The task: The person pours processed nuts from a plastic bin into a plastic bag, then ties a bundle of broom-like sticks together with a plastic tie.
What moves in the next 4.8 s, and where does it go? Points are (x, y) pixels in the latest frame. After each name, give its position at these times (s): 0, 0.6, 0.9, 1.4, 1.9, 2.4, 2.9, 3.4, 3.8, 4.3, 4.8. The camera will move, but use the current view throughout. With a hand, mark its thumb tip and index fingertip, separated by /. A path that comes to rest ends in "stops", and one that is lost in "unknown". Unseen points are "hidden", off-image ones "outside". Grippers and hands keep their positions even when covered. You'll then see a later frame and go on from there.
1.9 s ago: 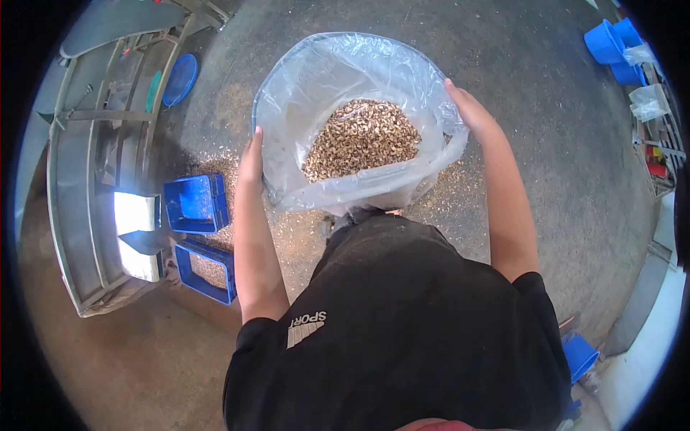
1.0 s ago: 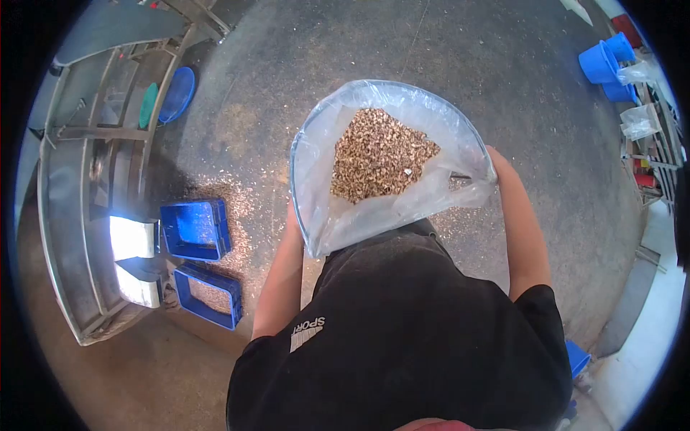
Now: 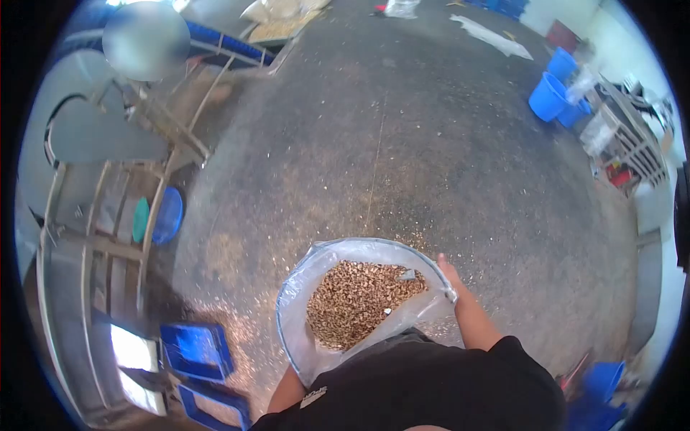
clear bag of nuts on a wire stand: (361, 305) (394, 264) stops
left hand: (334, 334)/(332, 330) (329, 337)/(326, 333) (387, 338)/(381, 334) (448, 337)/(441, 333) (475, 300)/(470, 298) (518, 229)/(510, 228) (529, 204)/(523, 209) (544, 186)/(539, 189) (544, 148)/(541, 148) (575, 135)/(571, 138) (553, 128)/(550, 130)
right hand: (436, 261)/(431, 273) (474, 373)/(468, 383) (491, 350)/(485, 354) (496, 372)/(491, 376) (518, 344)/(512, 349) (547, 320)/(539, 325) (579, 251)/(572, 256) (578, 224)/(574, 231) (595, 219)/(591, 224) (590, 185)/(588, 192) (586, 138)/(584, 144)

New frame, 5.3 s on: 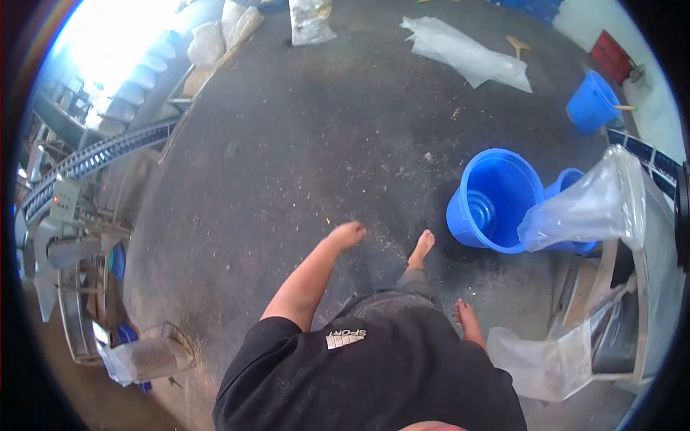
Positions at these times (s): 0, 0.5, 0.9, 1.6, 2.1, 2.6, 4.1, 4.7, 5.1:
large clear sack of plastic scraps: (312, 19) (312, 19) (312, 19) (312, 19) (312, 19) (312, 19) outside outside outside
left hand: (364, 234)/(359, 233) (363, 278)/(357, 280) (380, 211)/(378, 216) (358, 84)/(352, 92) (358, 66)/(355, 74) (349, 35)/(346, 41) outside outside outside
right hand: (459, 299)/(454, 307) (474, 204)/(476, 214) (459, 163)/(464, 172) (439, 76)/(440, 85) (434, 37)/(436, 44) (420, 30)/(422, 36) outside outside unknown

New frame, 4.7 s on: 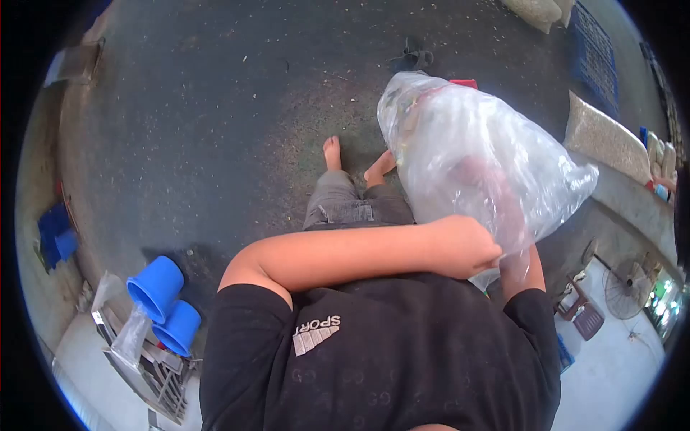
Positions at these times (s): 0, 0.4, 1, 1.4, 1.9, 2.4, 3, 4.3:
large clear sack of plastic scraps: (474, 167) (469, 157) (464, 143) (472, 138) (467, 117) (469, 133) (477, 157) (471, 149)
red plastic tie: hidden hidden hidden hidden hidden hidden (522, 173) (538, 309)
left hand: (492, 265)/(479, 255) (465, 238)/(454, 230) (442, 202)/(444, 198) (471, 185)/(489, 183) (464, 146)/(477, 147) (465, 173)/(457, 174) (435, 157)/(421, 156) (568, 287)/(563, 284)

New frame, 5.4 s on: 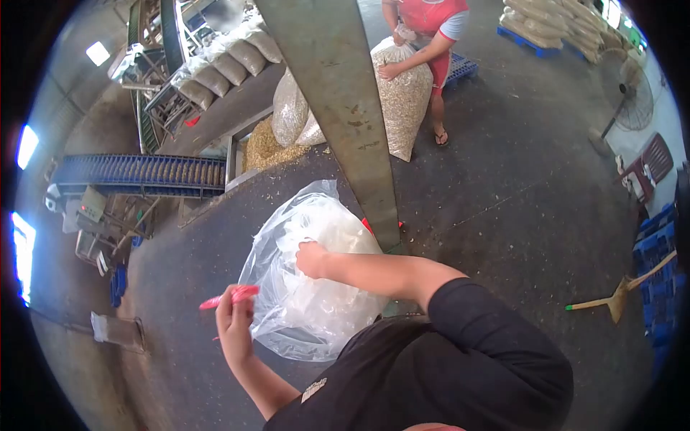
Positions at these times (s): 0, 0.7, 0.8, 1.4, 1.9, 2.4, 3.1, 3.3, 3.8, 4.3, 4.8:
red plastic tie: (232, 296) (562, 327) (578, 329) (625, 340) (648, 311) (666, 304) (666, 243) (658, 235) (654, 254) (676, 224) (679, 239)
stick broom with plastic-wrapped handle: (650, 272) (650, 272) (650, 272) (650, 272) (650, 272) (650, 272) (650, 272) (650, 272) (654, 267) (670, 231) (666, 249)
left hand: (237, 296)/(243, 288) (566, 301)/(557, 297) (586, 294)/(577, 291) (624, 247)/(621, 245) (651, 301)/(646, 300) (665, 296)/(662, 293) (665, 240)/(665, 247) (658, 235)/(659, 239) (657, 255)/(656, 260) (677, 232)/(675, 233) unknown
right hand: (308, 271)/(307, 266) (556, 346)/(554, 347) (567, 365)/(564, 366) (625, 355)/(621, 357) (648, 328)/(644, 333) unknown

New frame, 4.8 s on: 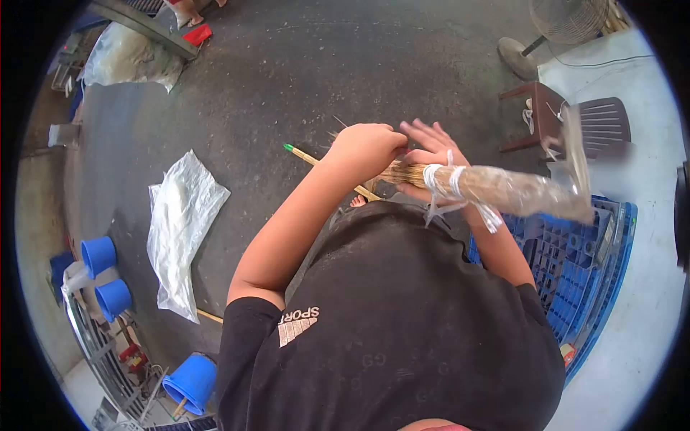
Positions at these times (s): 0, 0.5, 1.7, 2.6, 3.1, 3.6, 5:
red plastic tie: (456, 146) (425, 185) (456, 183) (460, 187) (376, 210) (428, 168) (464, 204)
stick broom with plastic-wrapped handle: (458, 181) (488, 200) (504, 152) (504, 173) (426, 176) (494, 176) (415, 160)
left hand: (398, 152)/(398, 149) (416, 186)/(410, 183) (438, 208)/(433, 211) (388, 223)/(392, 223) (453, 214)/(445, 220) (400, 130)/(401, 146) (432, 244)/(416, 239)
right hand: (407, 186)/(410, 163) (435, 213)/(446, 195) (476, 156)/(492, 157) (471, 177)/(480, 179) (383, 233)/(390, 215) (455, 181)/(466, 189) (398, 174)/(408, 183)

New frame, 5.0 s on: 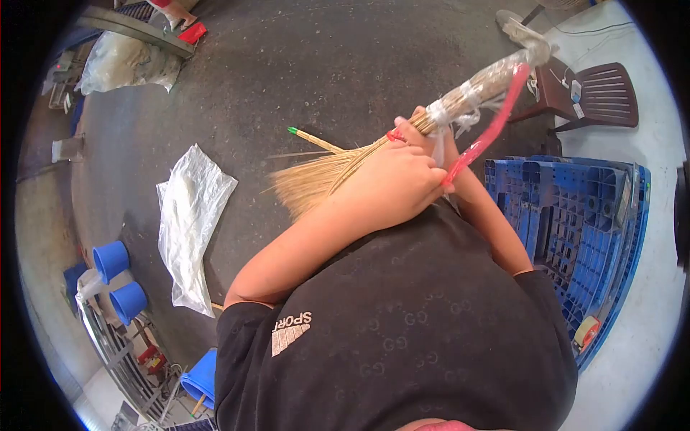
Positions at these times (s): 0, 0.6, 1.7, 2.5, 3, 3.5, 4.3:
red plastic tie: (474, 149) (448, 188) outside outside outside outside outside
stick broom with plastic-wrapped handle: (420, 124) (468, 104) outside outside outside outside outside
left hand: (444, 190)/(425, 187) (434, 192)/(436, 183) outside outside outside outside outside
right hand: (400, 125)/(412, 135) (438, 104)/(450, 109) outside outside outside outside outside

